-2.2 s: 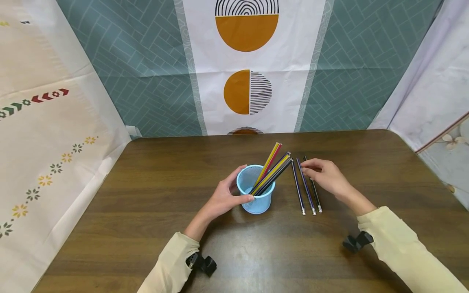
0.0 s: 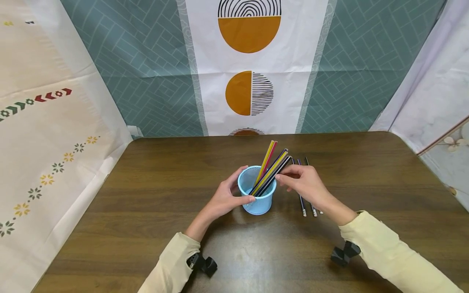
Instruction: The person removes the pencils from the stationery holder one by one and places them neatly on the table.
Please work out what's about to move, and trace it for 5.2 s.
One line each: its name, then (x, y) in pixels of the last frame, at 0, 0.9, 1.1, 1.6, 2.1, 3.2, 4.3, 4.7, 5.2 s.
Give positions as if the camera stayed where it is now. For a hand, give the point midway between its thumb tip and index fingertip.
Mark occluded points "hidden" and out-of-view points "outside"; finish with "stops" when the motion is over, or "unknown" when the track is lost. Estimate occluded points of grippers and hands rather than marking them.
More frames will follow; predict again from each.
black striped pencil: (276, 177) (276, 176) (278, 175) (281, 172) (285, 166) (292, 152) (300, 157) (304, 160) (305, 169)
right hand: (275, 178) (276, 176) (277, 174) (283, 168) (287, 161) (290, 144) (297, 143) (301, 144) (299, 152)

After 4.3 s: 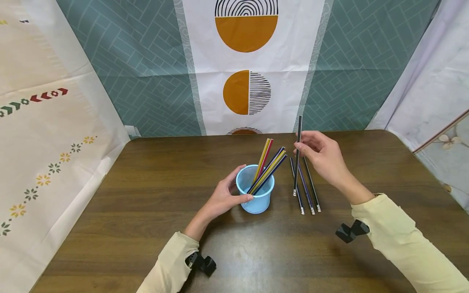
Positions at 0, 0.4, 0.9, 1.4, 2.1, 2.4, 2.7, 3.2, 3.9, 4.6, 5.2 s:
black striped pencil: hidden (304, 156) (306, 166) (307, 169) (315, 177) (317, 179) (317, 182) (316, 183) (315, 186) (315, 186) (317, 192)
right hand: (295, 141) (298, 143) (297, 151) (302, 154) (311, 160) (313, 162) (312, 165) (312, 167) (311, 170) (311, 168) (310, 163)

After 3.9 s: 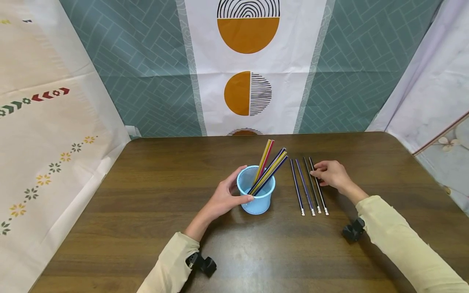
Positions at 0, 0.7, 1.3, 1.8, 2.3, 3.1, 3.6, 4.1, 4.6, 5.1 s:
right hand: (312, 171) (312, 170) (311, 164) (299, 165) (287, 169) (276, 173) stops

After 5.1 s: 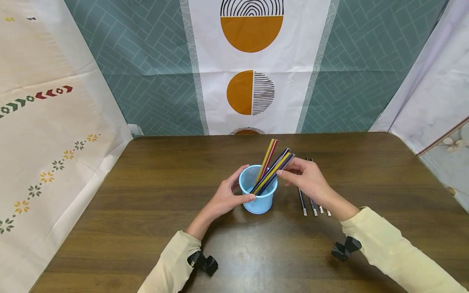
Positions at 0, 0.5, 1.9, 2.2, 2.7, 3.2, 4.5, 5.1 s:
dark blue striped pencil: (276, 174) (281, 170) (296, 152) (299, 152) (300, 158) (302, 165) (323, 174) (332, 180)
right hand: (277, 172) (283, 166) (298, 145) (301, 144) (298, 148) (298, 151) (314, 155) (322, 162)

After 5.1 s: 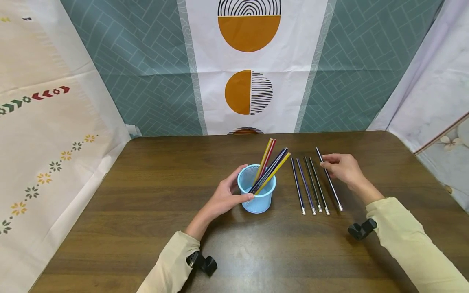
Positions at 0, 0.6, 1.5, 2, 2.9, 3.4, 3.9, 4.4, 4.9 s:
dark blue striped pencil: (329, 179) (327, 185) (326, 187) (328, 194) stops
right hand: (321, 162) (320, 169) (320, 169) (321, 164) (298, 169) (285, 172) (277, 174) (275, 172) (274, 172)

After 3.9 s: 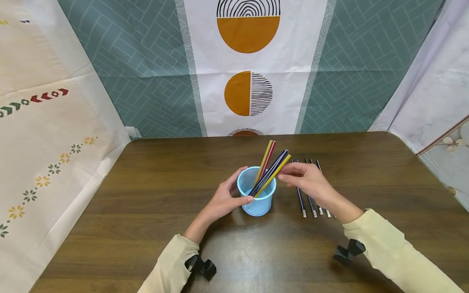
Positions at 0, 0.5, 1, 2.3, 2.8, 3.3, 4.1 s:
yellow pencil: (274, 176) (274, 175) (274, 177) (279, 173) (282, 168) (288, 161) (299, 153)
right hand: (277, 176) (275, 174) (274, 174) (279, 170) (282, 163) (291, 152) (302, 141)

